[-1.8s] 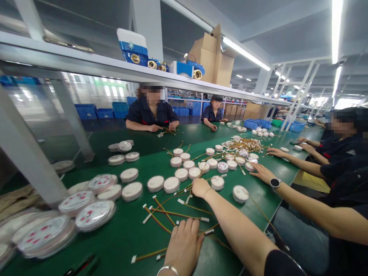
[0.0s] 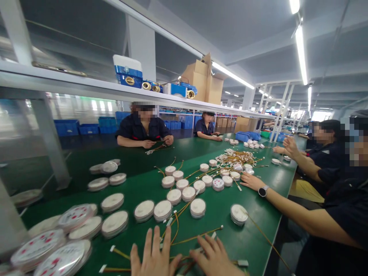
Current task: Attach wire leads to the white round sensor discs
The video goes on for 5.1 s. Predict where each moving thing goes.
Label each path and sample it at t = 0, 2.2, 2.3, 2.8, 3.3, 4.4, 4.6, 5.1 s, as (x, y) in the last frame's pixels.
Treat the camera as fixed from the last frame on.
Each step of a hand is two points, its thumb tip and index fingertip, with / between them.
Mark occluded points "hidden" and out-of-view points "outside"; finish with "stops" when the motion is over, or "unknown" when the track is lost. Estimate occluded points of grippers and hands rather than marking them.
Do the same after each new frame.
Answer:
white round sensor disc: (198, 208) (198, 208) (198, 208) (198, 208) (198, 208) (156, 235) (161, 242) (164, 248)
yellow wire lead with white connectors: (198, 235) (198, 235) (198, 235) (198, 235) (249, 210) (179, 228) (192, 248) (183, 242)
bunch of yellow wire leads: (175, 262) (163, 256) (160, 258) (164, 271) stops
left hand: (174, 256)/(170, 229) (180, 269)/(191, 267) (180, 269)/(190, 267) (183, 271)/(191, 272) (184, 274)/(194, 270) (150, 236)/(152, 222) (155, 239)/(157, 227) (165, 244)/(161, 231)
right hand: outside/(189, 253) (234, 194)/(236, 187) (228, 194)/(230, 187) (212, 213)/(213, 207) (257, 169)/(255, 166) (180, 221)/(173, 218) (181, 221)/(175, 219) (175, 242)/(173, 243)

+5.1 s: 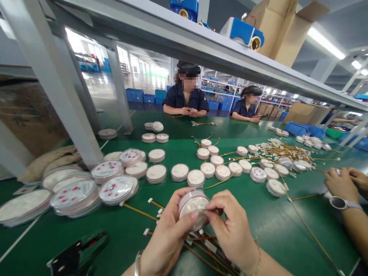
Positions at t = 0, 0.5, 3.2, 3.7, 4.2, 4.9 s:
white round sensor disc: (194, 209) (193, 213) (204, 198) (198, 204) (194, 219) (256, 204)
left hand: (197, 210)/(193, 193) (201, 217)/(194, 198) unknown
right hand: (208, 212)/(206, 213) (208, 217)/(206, 217) (197, 212)/(196, 189) (197, 214)/(196, 195) (212, 194)/(204, 181) (249, 215)/(256, 189)

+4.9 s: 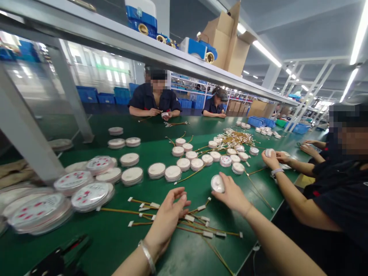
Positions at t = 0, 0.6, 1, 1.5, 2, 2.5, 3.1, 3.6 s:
white round sensor disc: (218, 183) (228, 178) stops
white round sensor disc: (173, 173) (173, 173) (173, 191) (155, 179) (183, 193) (188, 207) (192, 212) (194, 212)
yellow wire lead with white connectors: hidden hidden hidden (198, 212) (212, 170) (213, 196) (199, 213) (209, 212)
left hand: (186, 194)/(185, 190) (177, 202)/(172, 197) (169, 188)/(169, 184) (145, 177)/(149, 170) (165, 184)/(178, 177) (177, 188)/(188, 184) (186, 200)/(195, 191) (194, 224)/(196, 193)
right hand: (215, 193)/(220, 174) (168, 182)/(169, 173) (170, 206)/(169, 188) (198, 212)/(196, 213) (231, 178)/(229, 172) (218, 198)/(214, 181) (206, 216)/(200, 213) (209, 217)/(212, 212)

